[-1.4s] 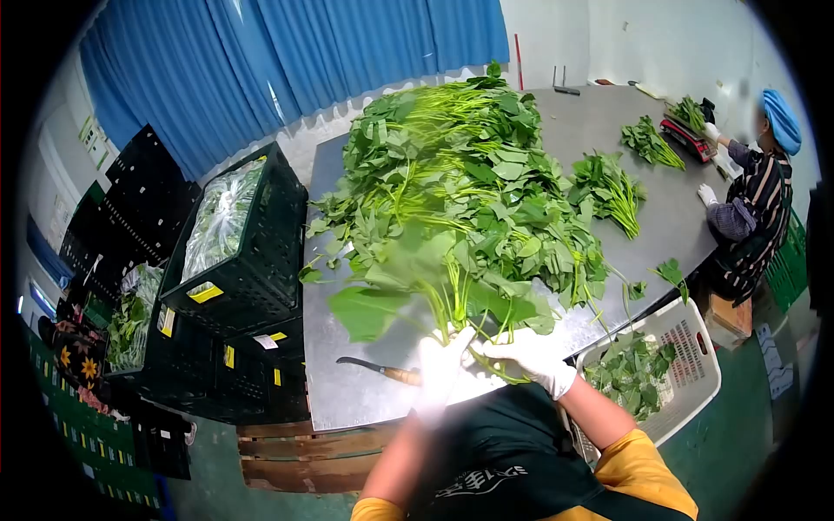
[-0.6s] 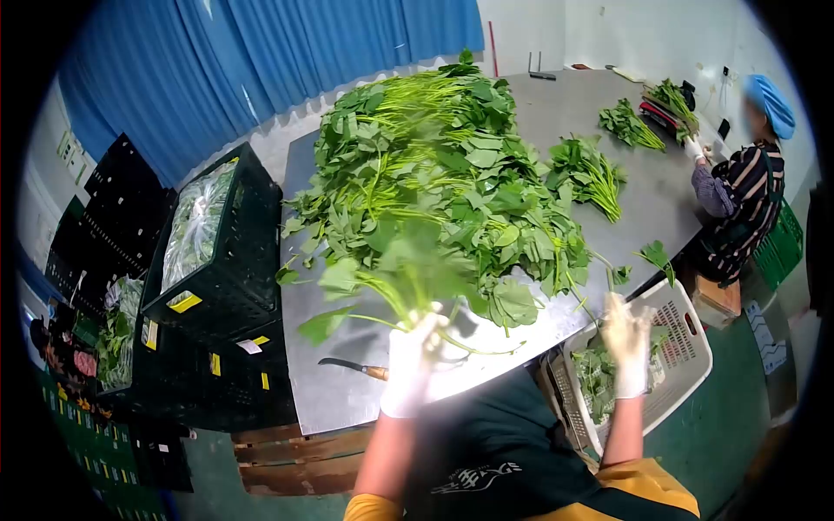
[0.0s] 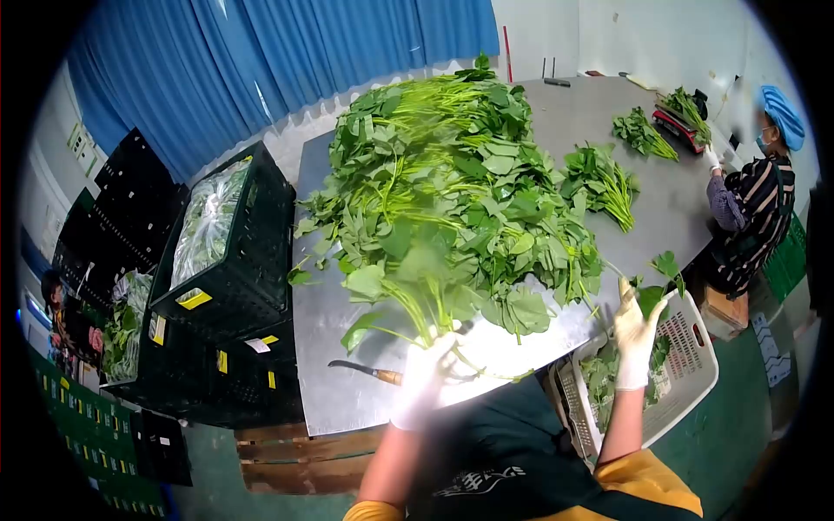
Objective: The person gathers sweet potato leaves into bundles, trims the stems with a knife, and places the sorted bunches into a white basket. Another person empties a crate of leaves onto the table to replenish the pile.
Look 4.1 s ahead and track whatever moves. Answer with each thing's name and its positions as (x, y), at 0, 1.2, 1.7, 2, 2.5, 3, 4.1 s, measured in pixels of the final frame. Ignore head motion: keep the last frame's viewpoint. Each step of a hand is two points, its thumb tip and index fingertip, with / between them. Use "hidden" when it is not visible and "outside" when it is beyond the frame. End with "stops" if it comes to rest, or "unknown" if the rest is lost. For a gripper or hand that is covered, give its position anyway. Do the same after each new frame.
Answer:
bundle of sweet potato leaves: (420, 302) (294, 335) (282, 339) (302, 336) (341, 351) (330, 355) (395, 309)
large bunch of sweet potato stems: hidden (410, 227) (408, 187) (422, 206) (439, 262) (468, 259) (468, 259)
left hand: (451, 336)/(456, 327) (341, 350)/(349, 347) (317, 363)/(325, 362) (332, 359)/(342, 356) (366, 365)/(379, 366) (373, 373)/(384, 369) (460, 340)/(452, 316)
right hand: (657, 294)/(627, 279) (460, 241)/(436, 202) (483, 173)/(448, 143) (472, 155)/(426, 156) (512, 297)/(502, 264) (439, 311)/(456, 312) (501, 351)/(490, 349)

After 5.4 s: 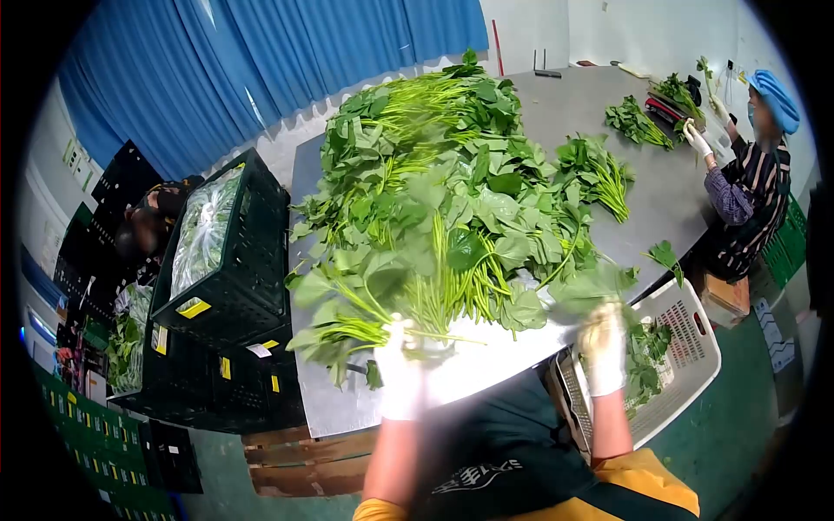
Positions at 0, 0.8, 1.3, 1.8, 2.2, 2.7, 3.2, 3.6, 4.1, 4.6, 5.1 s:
bundle of sweet potato leaves: (354, 323) (388, 322) (338, 343) (356, 333) (392, 308) (327, 328) (328, 333) (325, 345) (325, 355) (337, 353) (347, 347)
sweet potato sprig: hidden hidden hidden (456, 227) (418, 266) hidden hidden hidden hidden hidden hidden
sweet potato sprig: hidden hidden hidden hidden hidden hidden hidden hidden (468, 272) (525, 219) (412, 260)
left hand: (403, 324)/(403, 317) (447, 342)/(450, 338) (394, 348)/(398, 345) (419, 335)/(419, 330) (444, 333)/(444, 322) (369, 334)/(374, 331) (369, 349)/(372, 341) (377, 346)/(370, 338) (383, 353)/(381, 344) (398, 346)/(395, 336) (413, 344)/(408, 336)
right hand: (607, 311)/(603, 298) (558, 327)/(552, 325) (436, 305)/(445, 303) (475, 322)/(477, 315) (474, 363)/(471, 357) (587, 318)/(572, 307) (434, 332)/(448, 333) (423, 340)/(448, 338) (484, 308)/(487, 304) (542, 267)/(536, 262) (473, 339)/(470, 345)

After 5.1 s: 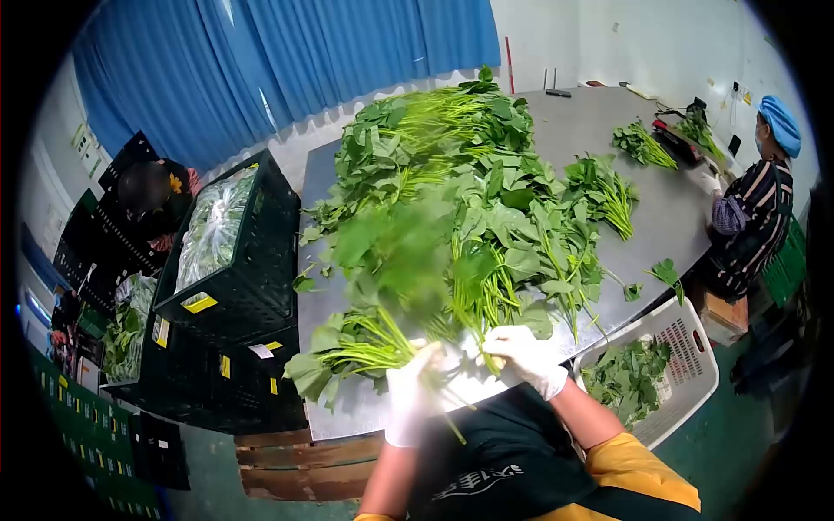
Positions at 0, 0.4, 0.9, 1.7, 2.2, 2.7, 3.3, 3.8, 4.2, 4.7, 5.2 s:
bundle of sweet potato leaves: (362, 349) (400, 332) (382, 337) (396, 321) (383, 318) (413, 327) (405, 333) (328, 339) (304, 350) (301, 352) (314, 355)
sweet potato sprig: (430, 267) (424, 295) hidden hidden hidden hidden hidden hidden hidden hidden hidden
sweet potato sprig: hidden hidden hidden hidden (556, 267) (499, 264) (432, 301) hidden hidden hidden hidden
sweet potato sprig: hidden hidden hidden hidden hidden hidden hidden hidden hidden (460, 263) (430, 257)
left hand: (428, 348)/(423, 340) (465, 353)/(463, 346) (450, 342)/(449, 344) (450, 350)/(450, 340) (432, 341)/(429, 337) (482, 345)/(481, 337) (469, 352)/(469, 349) (382, 350)/(379, 348) (366, 358)/(361, 356) (364, 357)/(361, 355) (376, 357)/(375, 355)
right hand: (485, 346)/(482, 352) (480, 378)/(479, 376) (530, 348)/(526, 341) (530, 358)/(525, 355) (566, 320)/(578, 314) (524, 348)/(518, 344) (537, 357)/(535, 355) (463, 321)/(467, 318) (441, 323)/(451, 322) (464, 310)/(469, 312) (481, 307)/(475, 309)

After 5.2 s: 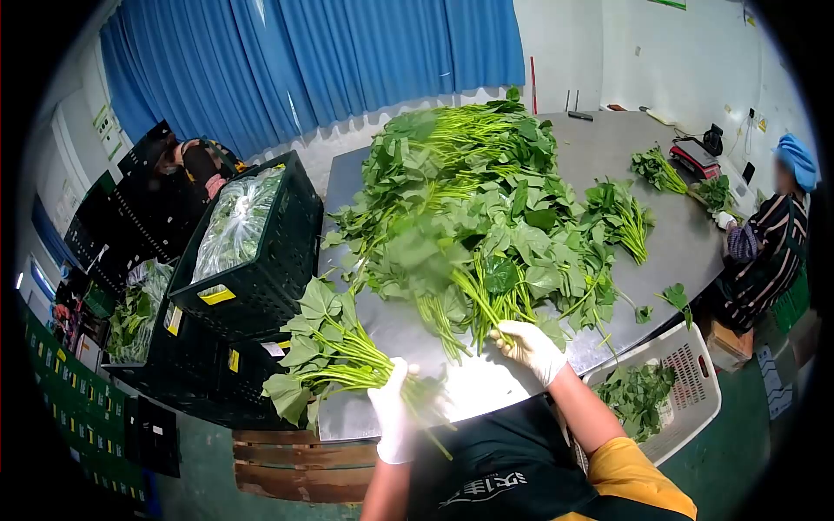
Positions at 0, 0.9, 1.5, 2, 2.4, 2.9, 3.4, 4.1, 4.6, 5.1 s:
bundle of sweet potato leaves: (339, 357) (369, 345) (411, 332) (420, 334) (411, 337) (436, 335) (352, 344) (383, 334) (421, 329) (422, 332)
sweet potato sprig: (456, 271) (524, 262) (450, 310) hidden hidden hidden hidden hidden hidden hidden
left hand: (401, 363)/(399, 361) (433, 355)/(432, 351) (479, 354)/(478, 350) (485, 355)/(483, 353) (472, 354)/(470, 349) (493, 368)/(491, 357) (408, 358)/(403, 347) (453, 356)/(445, 346) (485, 360)/(483, 358) (493, 362)/(483, 355)
right hand: (502, 322)/(496, 323) (514, 338)/(508, 333) (504, 381)/(487, 371) (503, 372)/(495, 353) (579, 356)/(573, 359) (506, 379)/(501, 375) (545, 328)/(545, 315) (477, 369)/(478, 366) (490, 382)/(490, 376) (595, 332)/(577, 311)

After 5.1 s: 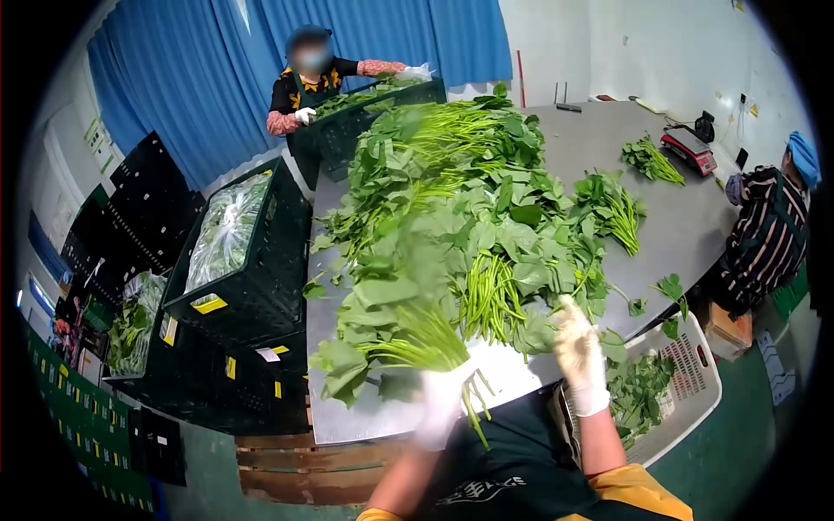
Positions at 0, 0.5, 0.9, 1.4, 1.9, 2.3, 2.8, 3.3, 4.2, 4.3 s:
bundle of sweet potato leaves: (407, 332) (432, 333) (438, 328) (399, 319) (349, 342) (332, 347) (336, 355) (327, 361) (337, 357) (338, 357)
left hand: (480, 359)/(469, 353) (495, 369)/(488, 357) (494, 376)/(492, 357) (466, 360)/(456, 352) (413, 363)/(404, 359) (391, 362)/(384, 362) (403, 367)/(397, 367) (394, 373)/(390, 374) (405, 369)/(401, 371) (406, 368)/(403, 369)
right hand: (582, 326)/(564, 305) (497, 346)/(496, 339) (500, 375)/(499, 366) (597, 339)/(591, 322) (552, 304)/(553, 312) (646, 351)/(650, 356) (469, 352)/(477, 345) (479, 324)/(502, 327) (530, 327)/(535, 325) (508, 314)/(519, 313)

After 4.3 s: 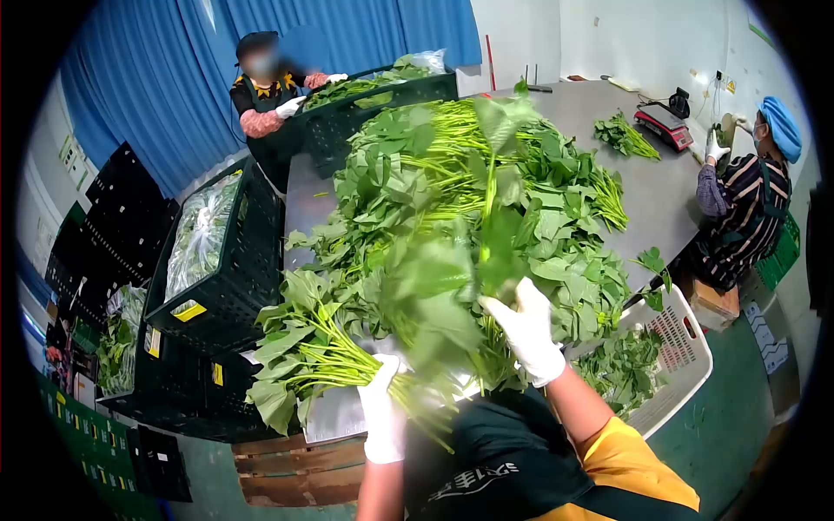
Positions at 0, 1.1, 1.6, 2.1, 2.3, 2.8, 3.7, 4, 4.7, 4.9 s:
bundle of sweet potato leaves: (323, 354) (384, 319) (398, 325) (283, 357) (307, 352) (320, 357) (364, 332) (370, 332) (312, 361) (308, 360)
sweet potato sprig: hidden hidden hidden hidden hidden hidden hidden hidden (454, 332) (465, 273)
left hand: (393, 360)/(390, 361) (449, 338)/(450, 336) (464, 360)/(465, 356) (355, 369)/(340, 349) (376, 375)/(362, 355) (389, 373)/(377, 361) (439, 350)/(425, 340) (440, 350)/(425, 339) (387, 372)/(373, 364) (387, 372)/(372, 364)
right hand: (492, 297)/(502, 295) (566, 339)/(564, 334) (489, 384)/(479, 376) (617, 315)/(607, 295) (506, 363)/(504, 349) (482, 356)/(482, 344) (472, 334)/(463, 328) (476, 343)/(473, 338) (474, 367)/(480, 358) (504, 334)/(495, 324)

